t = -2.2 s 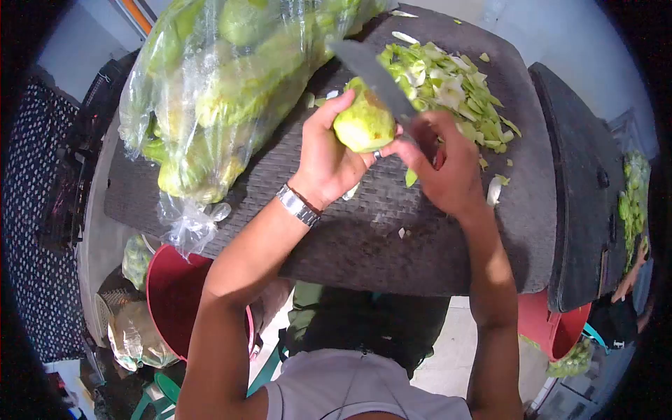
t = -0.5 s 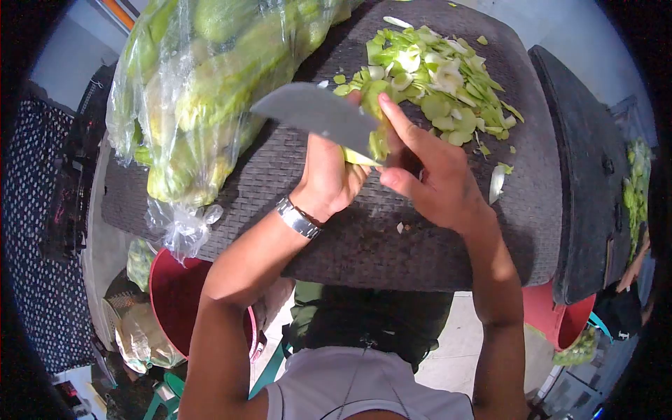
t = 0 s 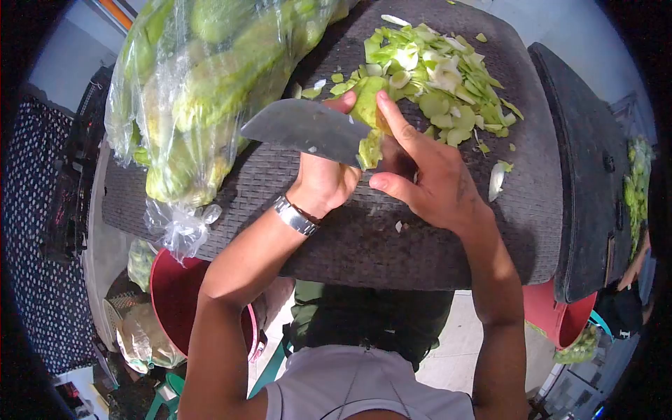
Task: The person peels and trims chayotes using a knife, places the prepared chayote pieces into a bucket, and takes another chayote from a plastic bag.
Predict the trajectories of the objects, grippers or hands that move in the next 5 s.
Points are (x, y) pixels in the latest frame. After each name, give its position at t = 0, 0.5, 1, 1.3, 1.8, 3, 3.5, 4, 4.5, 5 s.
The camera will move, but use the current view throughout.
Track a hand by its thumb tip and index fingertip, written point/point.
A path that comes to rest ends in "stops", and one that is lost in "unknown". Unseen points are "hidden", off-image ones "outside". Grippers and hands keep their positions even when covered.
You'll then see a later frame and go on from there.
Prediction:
green chayote: (370, 110) (368, 130) (367, 125) (374, 129) (366, 116) (360, 127) (365, 116) (361, 125) (367, 127) (367, 117)
large knife with red handle: (323, 133) (341, 113) (400, 69) (432, 64) (324, 143) (379, 86) (327, 143) (423, 78) (344, 118) (322, 145)
left hand: (334, 96)/(373, 99) (334, 100)/(379, 101) (348, 94)/(383, 100) (358, 98)/(399, 108) (338, 93)/(384, 105) (334, 91)/(375, 97) (337, 95)/(378, 102) (342, 91)/(387, 102) (330, 107)/(363, 103) (342, 98)/(384, 106)
right hand: (374, 182)/(386, 95) (391, 159)/(406, 82) (412, 129)/(431, 103) (425, 113)/(446, 104) (369, 186)/(404, 171) (404, 135)/(427, 146) (371, 180)/(408, 169) (436, 111)/(457, 125) (378, 162)/(415, 159) (371, 182)/(405, 171)

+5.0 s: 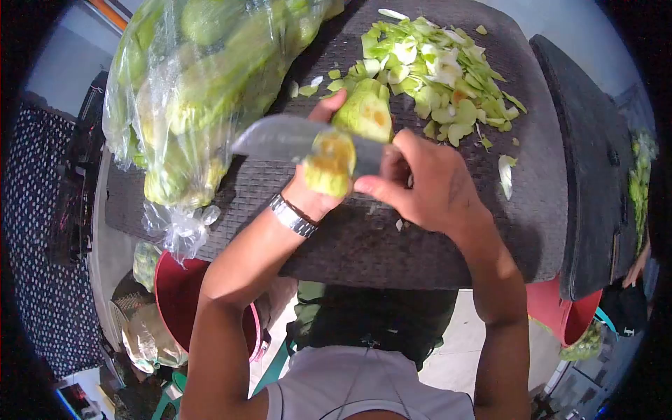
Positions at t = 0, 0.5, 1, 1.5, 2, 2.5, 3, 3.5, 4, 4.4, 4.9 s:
green chayote: (363, 113) (358, 116) (360, 113) (358, 118) (358, 120) (354, 120) (356, 124) (358, 122) (352, 118) (334, 110) (355, 99)
large knife with red handle: (317, 144) (311, 158) (319, 142) (341, 124) (345, 125) (344, 114) (355, 114) (445, 59) (405, 94) (399, 89) (331, 118)
left hand: (337, 95)/(381, 102) (331, 96)/(373, 102) (322, 98)/(369, 93) (316, 89)/(353, 84) (318, 92)/(352, 93) (309, 97)/(349, 91) (320, 97)/(365, 95) (345, 90)/(372, 95) (331, 90)/(370, 89) (308, 87)/(348, 76) (310, 93)/(343, 92)
right hand: (368, 180)/(403, 168) (360, 191)/(400, 174) (370, 181)/(410, 161) (385, 162)/(424, 151) (391, 161)/(429, 150) (389, 155)/(427, 148) (400, 149)/(435, 140) (460, 116)/(478, 120) (409, 143)/(443, 135) (415, 138)/(448, 129) (364, 179)/(411, 154)

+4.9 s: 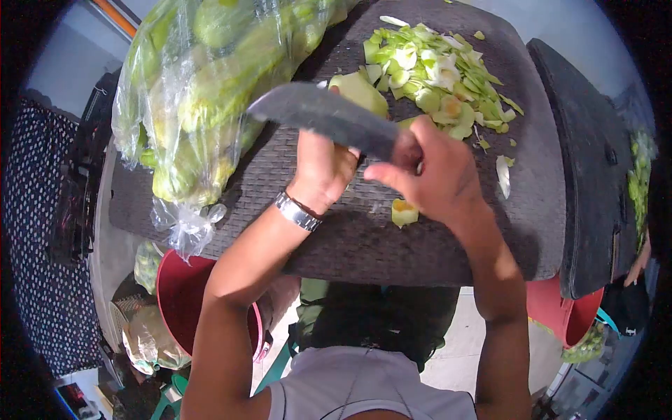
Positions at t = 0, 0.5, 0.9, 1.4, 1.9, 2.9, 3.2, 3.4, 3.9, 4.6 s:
green chayote: (358, 102) (369, 110) (367, 114) (375, 124) (373, 112) (371, 122) (372, 114) (374, 116) (369, 137) (376, 118)
large knife with red handle: (336, 119) (326, 137) (391, 70) (383, 77) (334, 130) (389, 70) (322, 150) (321, 152) (357, 101) (334, 127)
left hand: (316, 96)/(347, 95) (344, 106)/(378, 110) (345, 92)/(373, 92) (357, 99)/(383, 100) (328, 93)/(365, 97) (346, 91)/(378, 98) (349, 90)/(385, 101) (358, 93)/(391, 109) (346, 99)/(372, 104) (337, 94)/(373, 95)
right hand: (367, 176)/(412, 153) (360, 188)/(406, 157) (403, 126)/(441, 133) (404, 138)/(435, 138) (378, 174)/(419, 159) (413, 129)/(441, 130) (366, 189)/(410, 165) (365, 192)/(410, 164) (394, 148)/(431, 143) (382, 169)/(423, 154)

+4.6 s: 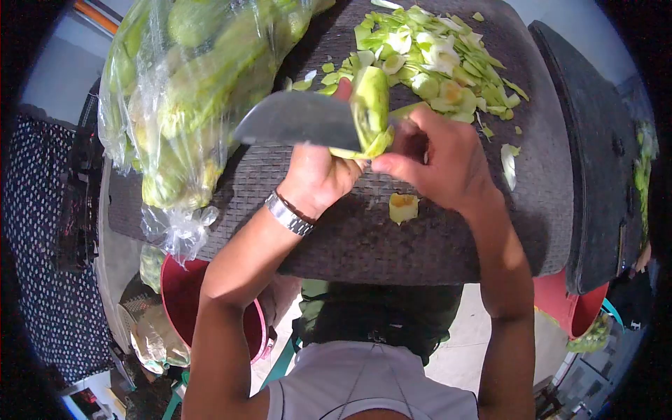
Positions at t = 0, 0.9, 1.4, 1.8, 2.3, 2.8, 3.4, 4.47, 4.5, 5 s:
green chayote: (368, 108) (368, 120) (363, 126) (357, 130) (353, 115) (361, 123) (381, 109) (351, 108) (352, 109) (352, 122)
large knife with red handle: (319, 122) (318, 112) (325, 99) (343, 78) (300, 164) (412, 46) (313, 138) (307, 148) (305, 151) (372, 66)
left hand: (323, 84)/(363, 83) (321, 93)/(360, 91) (331, 89)/(374, 92) (317, 81)/(359, 83) (333, 79)/(375, 95) (337, 87)/(387, 94) (353, 100)/(386, 91) (329, 81)/(372, 97) (330, 81)/(372, 100) (328, 84)/(377, 95)
right hand: (374, 165)/(420, 146) (382, 150)/(420, 135) (380, 150)/(419, 135) (388, 137)/(426, 133) (358, 195)/(401, 158) (421, 97)/(440, 119) (382, 180)/(419, 149) (356, 189)/(399, 143) (354, 194)/(394, 140) (403, 114)/(434, 130)

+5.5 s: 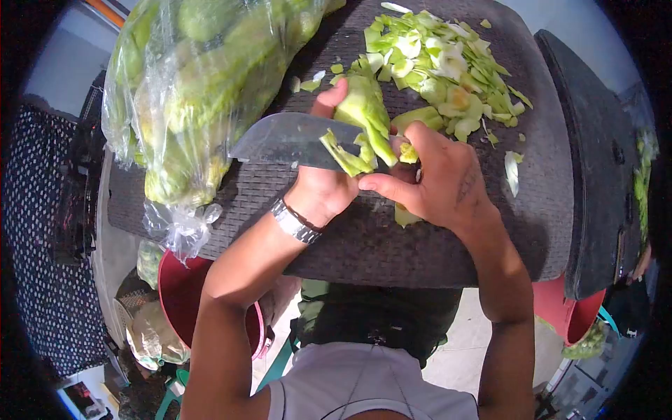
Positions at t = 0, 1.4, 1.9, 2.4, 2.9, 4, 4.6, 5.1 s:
green chayote: (362, 111) (362, 126) (362, 126) (364, 127) (363, 126) (360, 103) (364, 105) (364, 109)
large knife with red handle: (315, 143) (388, 68) (412, 74) (402, 81) (414, 64) (323, 139) (317, 139) (309, 150)
left hand: (335, 80)/(382, 100) (346, 89)/(383, 101) (350, 89)/(384, 101) (350, 90)/(384, 100) (348, 88)/(383, 100) (325, 84)/(370, 93) (331, 89)/(376, 92) (335, 87)/(388, 94)
right hand: (362, 190)/(411, 152) (439, 100)/(450, 134) (447, 113)/(445, 111) (451, 109)/(459, 98) (458, 102)/(455, 92) (368, 177)/(411, 159) (373, 184)/(399, 157) (368, 191)/(410, 169)

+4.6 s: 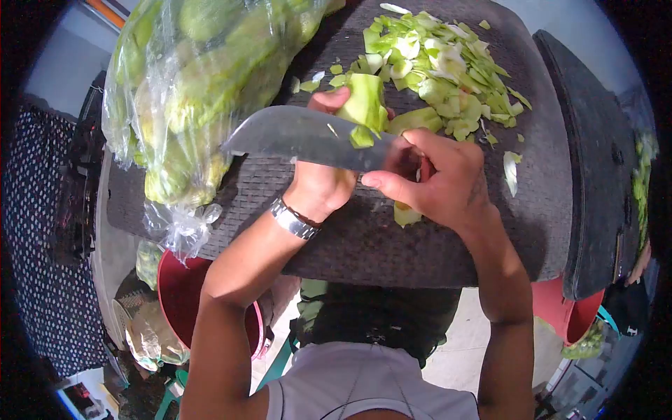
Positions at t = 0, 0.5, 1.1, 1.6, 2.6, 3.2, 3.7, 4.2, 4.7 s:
green chayote: (363, 105) (363, 109) (361, 132) (359, 112) (364, 120) (367, 129) (378, 134) (378, 120) (374, 134)
large knife with red handle: (317, 140) (309, 151) (365, 75) (310, 157) (379, 63) (384, 76) (382, 58) (330, 130) (364, 77)
left hand: (331, 90)/(376, 93) (335, 87)/(388, 95) (330, 87)/(383, 98) (333, 80)/(379, 104) (338, 79)/(380, 82) (339, 85)/(391, 96) (362, 92)/(398, 108) (352, 96)/(386, 103) (349, 90)/(386, 99)
right hand: (373, 184)/(398, 157) (367, 190)/(409, 169) (412, 135)/(439, 131) (366, 195)/(394, 154) (411, 126)/(440, 124) (426, 121)/(449, 118) (407, 118)/(430, 135) (368, 181)/(418, 165) (399, 133)/(437, 136)

